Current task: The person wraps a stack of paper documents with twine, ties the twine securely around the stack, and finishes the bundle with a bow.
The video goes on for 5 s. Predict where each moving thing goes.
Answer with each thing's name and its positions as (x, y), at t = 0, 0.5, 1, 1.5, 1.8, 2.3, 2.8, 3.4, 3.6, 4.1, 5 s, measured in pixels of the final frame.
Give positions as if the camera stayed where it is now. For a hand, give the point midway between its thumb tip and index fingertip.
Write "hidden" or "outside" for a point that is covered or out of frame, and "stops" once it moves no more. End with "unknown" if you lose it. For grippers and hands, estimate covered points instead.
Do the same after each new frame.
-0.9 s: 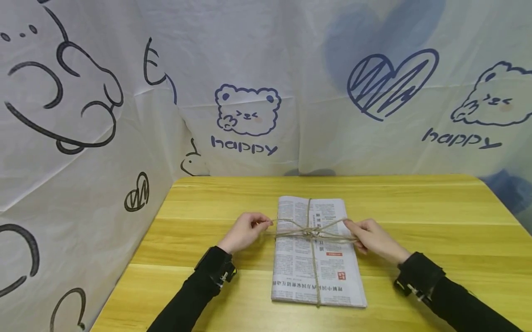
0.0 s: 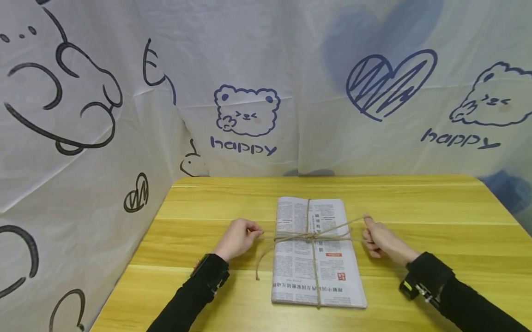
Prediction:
left hand: (260, 230) (267, 222) (287, 225) (275, 228) (273, 226) (272, 234) (274, 233) (270, 233) (270, 232) (276, 232) (269, 231)
right hand: (362, 224) (349, 227) (346, 227) (356, 230) (345, 222) (327, 249) (320, 238) (342, 237) (352, 236) (327, 257) (339, 253)

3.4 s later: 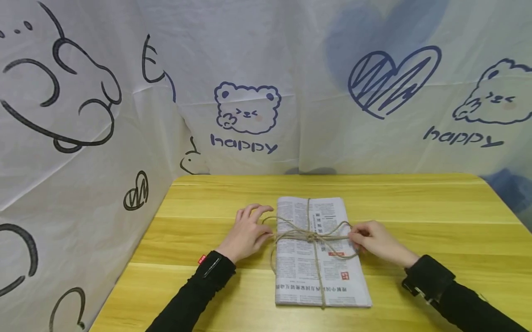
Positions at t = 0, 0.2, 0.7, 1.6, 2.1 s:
right hand: (343, 236) (353, 235) (327, 256) (340, 252) (340, 255)

